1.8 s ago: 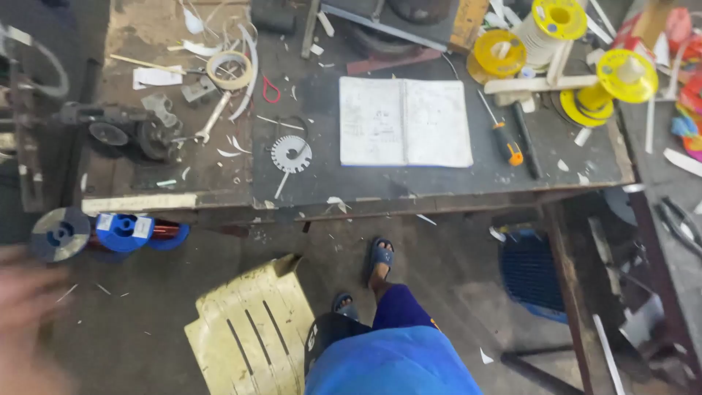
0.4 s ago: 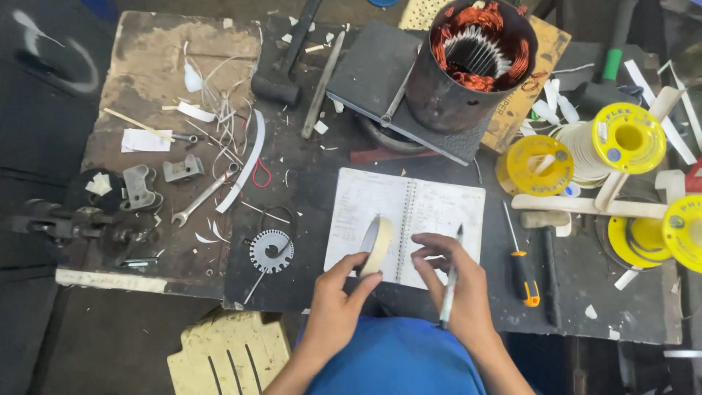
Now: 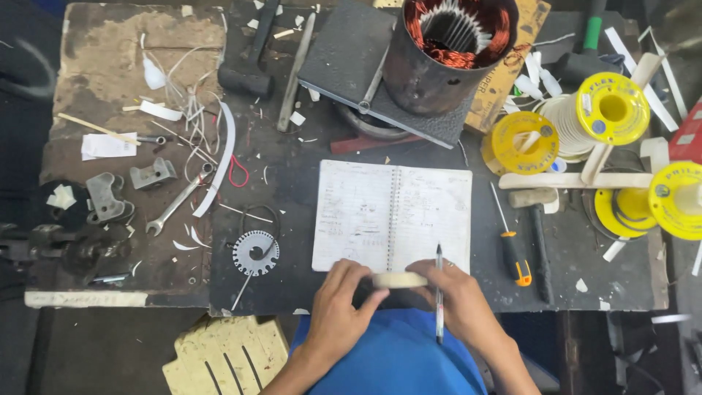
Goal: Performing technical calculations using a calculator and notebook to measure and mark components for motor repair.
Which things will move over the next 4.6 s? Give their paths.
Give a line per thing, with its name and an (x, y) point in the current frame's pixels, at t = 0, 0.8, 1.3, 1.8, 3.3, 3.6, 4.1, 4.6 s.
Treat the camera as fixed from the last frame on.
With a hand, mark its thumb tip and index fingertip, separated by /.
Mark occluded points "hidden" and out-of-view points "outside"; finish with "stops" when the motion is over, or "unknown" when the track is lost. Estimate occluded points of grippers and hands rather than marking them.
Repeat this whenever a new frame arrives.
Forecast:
roll of masking tape: (399, 281) (380, 286) (364, 230) stops
clear ballpoint pen: (439, 294) (470, 299) (436, 250) (430, 253) stops
left hand: (389, 297)/(376, 281) (400, 310)/(393, 301) (383, 243)/(378, 234) stops
right hand: (413, 291)/(408, 273) (425, 276)/(435, 282) (390, 225)/(409, 238) (383, 227)/(399, 239) stops

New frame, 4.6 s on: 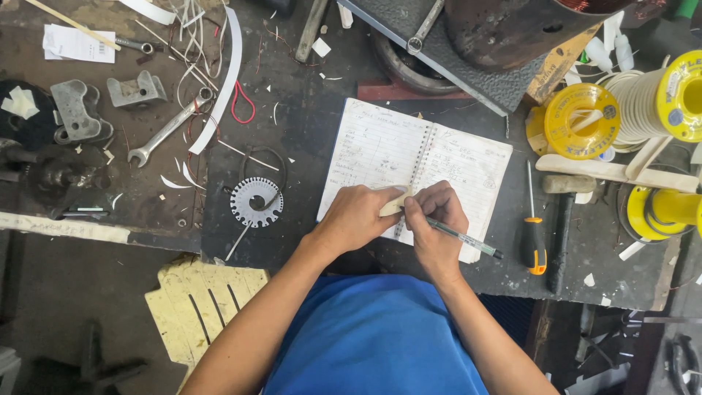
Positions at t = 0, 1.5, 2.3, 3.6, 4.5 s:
roll of masking tape: (391, 204) (391, 205) (394, 203) (335, 251) (328, 298)
clear ballpoint pen: (458, 235) (460, 233) (468, 226) (514, 260) outside
left hand: (400, 212)/(401, 197) (401, 209)/(400, 198) (401, 212)/(400, 200) (348, 266)/(346, 244) (343, 344)/(332, 291)
right hand: (408, 196)/(423, 214) (407, 197)/(424, 214) (419, 192)/(432, 208) (515, 214)/(512, 202) (373, 384)/(397, 361)

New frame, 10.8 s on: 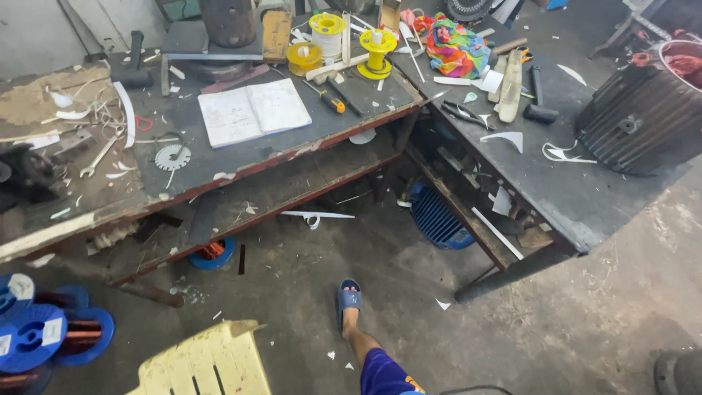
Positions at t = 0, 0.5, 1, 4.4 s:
roll of masking tape: hidden hidden (282, 154) (262, 138)
clear ballpoint pen: hidden hidden (384, 212) (322, 106)

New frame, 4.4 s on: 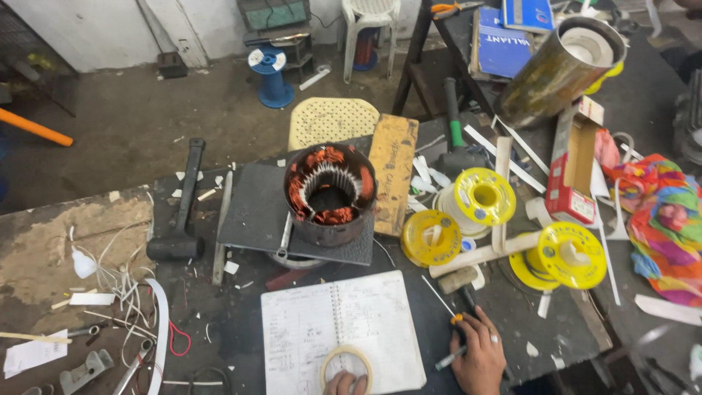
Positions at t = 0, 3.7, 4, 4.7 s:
black desk calculator: hidden outside (686, 280) (656, 259)
right hand: (459, 331)/(457, 321) outside (700, 299)/outside (696, 260)/(670, 268)

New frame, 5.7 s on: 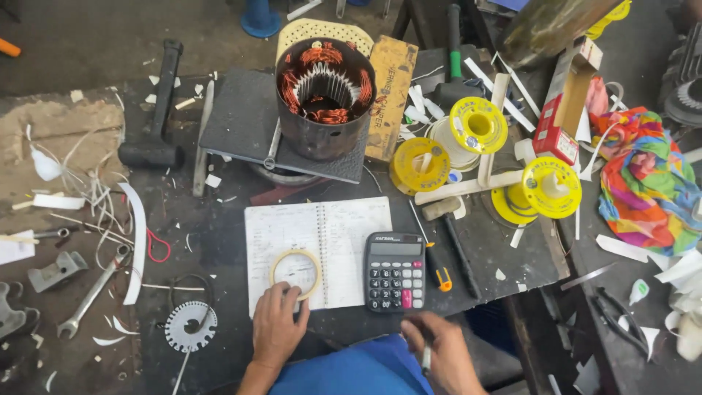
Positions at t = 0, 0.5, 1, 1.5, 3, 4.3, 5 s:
roll of masking tape: (295, 274) (295, 275) (276, 280) (282, 332) (301, 342) stops
clear ballpoint pen: (427, 355) (416, 316) (428, 301) (420, 304) (391, 358) (391, 357) (380, 352)
left hand: (305, 299)/(299, 293) (304, 301)/(298, 294) (285, 308)/(281, 300) (295, 342)/(264, 337) (279, 334)/(285, 343) (278, 335)/(289, 337) (278, 335)/(288, 337)
right hand: (402, 325)/(401, 326) (419, 300)/(415, 266) (418, 284)/(423, 273) (416, 284)/(423, 267) (398, 333)/(386, 299) (398, 338)/(396, 296) (388, 333)/(381, 290)

